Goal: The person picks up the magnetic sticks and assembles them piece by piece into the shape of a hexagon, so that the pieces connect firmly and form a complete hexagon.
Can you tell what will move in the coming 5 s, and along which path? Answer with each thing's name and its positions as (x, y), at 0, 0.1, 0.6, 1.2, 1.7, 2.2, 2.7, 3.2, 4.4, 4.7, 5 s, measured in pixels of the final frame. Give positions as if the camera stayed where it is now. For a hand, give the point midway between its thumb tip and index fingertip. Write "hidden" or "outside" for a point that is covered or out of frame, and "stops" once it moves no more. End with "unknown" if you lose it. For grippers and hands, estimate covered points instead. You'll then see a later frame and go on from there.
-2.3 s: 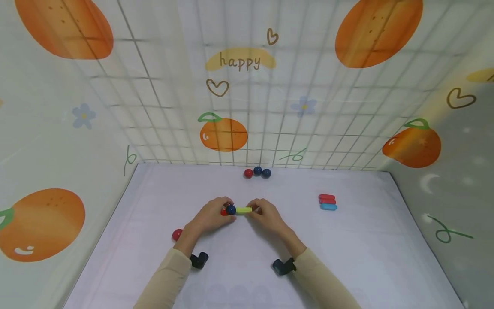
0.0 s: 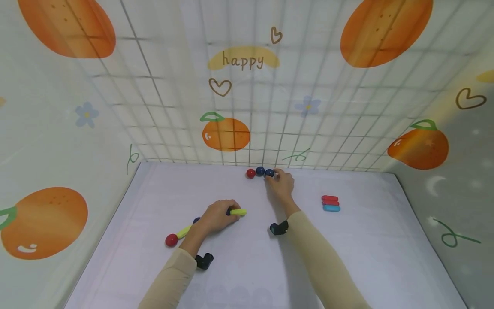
chain of magnetic sticks and balls: (230, 212) (230, 212) (230, 212) (230, 212) (230, 212) (230, 212) (233, 213) (204, 220) stops
dark blue magnetic ball: (269, 173) (270, 173) (270, 181) (265, 201) (257, 209) (252, 210) (252, 211) (248, 211) stops
right hand: (269, 173) (269, 173) (270, 181) (263, 201) (255, 209) (251, 210) (250, 211) (251, 211) (286, 208) (303, 209) (317, 210)

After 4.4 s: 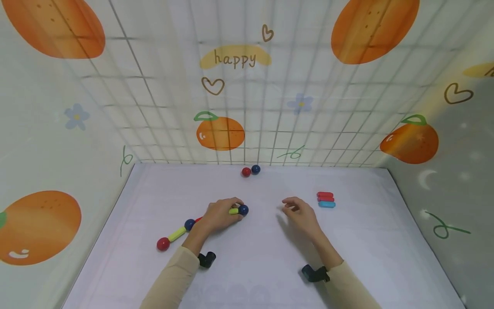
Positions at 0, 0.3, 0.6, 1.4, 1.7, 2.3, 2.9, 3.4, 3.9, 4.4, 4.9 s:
light blue magnetic stick: (326, 204) (326, 204) (326, 204) (326, 204) (326, 205) (325, 206) (308, 206) (285, 207) (267, 210) (256, 211) (251, 210)
right hand: (281, 205) (299, 206) (313, 206) (330, 203) (329, 206) (328, 208) (309, 207) (287, 208) (269, 210) (259, 210) (253, 210)

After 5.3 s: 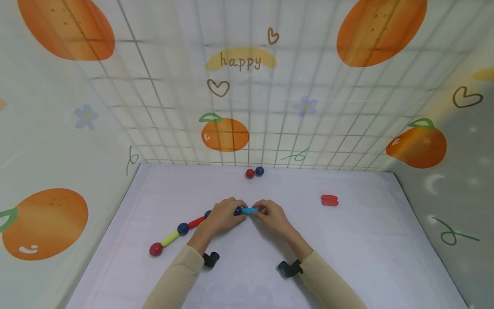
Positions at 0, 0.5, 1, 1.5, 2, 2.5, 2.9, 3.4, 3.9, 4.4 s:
dark blue magnetic ball: (259, 171) (259, 171) (259, 171) (259, 171) (259, 171) (262, 171) (267, 177) (269, 197) (266, 210) (264, 210)
right hand: (252, 211) (251, 210) (260, 194) (262, 173) (259, 170) (261, 171) (267, 177) (268, 196) (265, 208) (262, 210)

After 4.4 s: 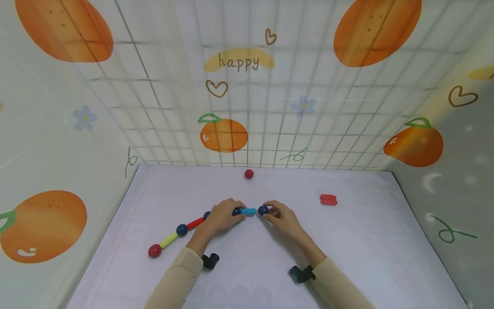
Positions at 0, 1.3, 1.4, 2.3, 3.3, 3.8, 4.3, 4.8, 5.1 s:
red magnetic stick: (329, 203) (329, 203) (329, 203) (329, 203) (329, 202) (329, 203) (323, 203) (302, 209) (291, 212)
right hand: (262, 210) (277, 209) (280, 209) (320, 207) (332, 202) (332, 203) (326, 206) (305, 210) (294, 213)

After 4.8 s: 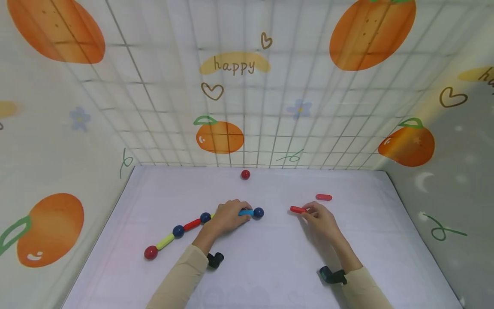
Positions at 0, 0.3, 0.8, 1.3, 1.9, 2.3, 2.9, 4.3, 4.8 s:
red magnetic stick: (298, 209) (287, 213) (274, 217) (271, 216) (269, 214) stops
right hand: (301, 211) (290, 214) (276, 217) (273, 216) (265, 214) stops

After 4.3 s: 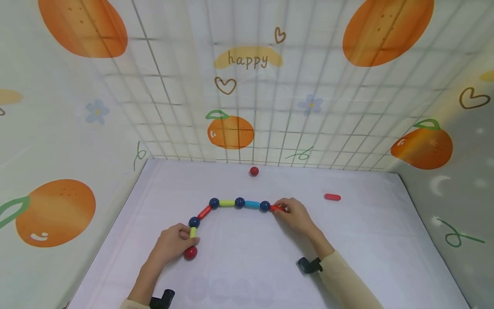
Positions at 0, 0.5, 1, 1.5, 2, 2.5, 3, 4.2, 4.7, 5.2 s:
chain of magnetic sticks and balls: (215, 203) (215, 201) (216, 205) (220, 209) (220, 208) (220, 209) (220, 210) (222, 215) (226, 233) (221, 212)
light blue magnetic stick: (252, 204) (252, 203) (253, 200) (256, 198) (256, 199) (255, 199) (255, 200) (256, 200) (261, 197) hidden
dark blue magnetic ball: (265, 206) (265, 206) (266, 202) (267, 198) (268, 200) (268, 200) (268, 200) stops
left hand: (193, 237) (210, 241) (226, 246) (231, 251) (232, 249) (239, 252) (245, 244) (246, 241) (268, 208) (272, 209)
right hand: (272, 209) (272, 208) (273, 207) (274, 205) (274, 207) (273, 209) (270, 210) (271, 208) (279, 203) (277, 188)

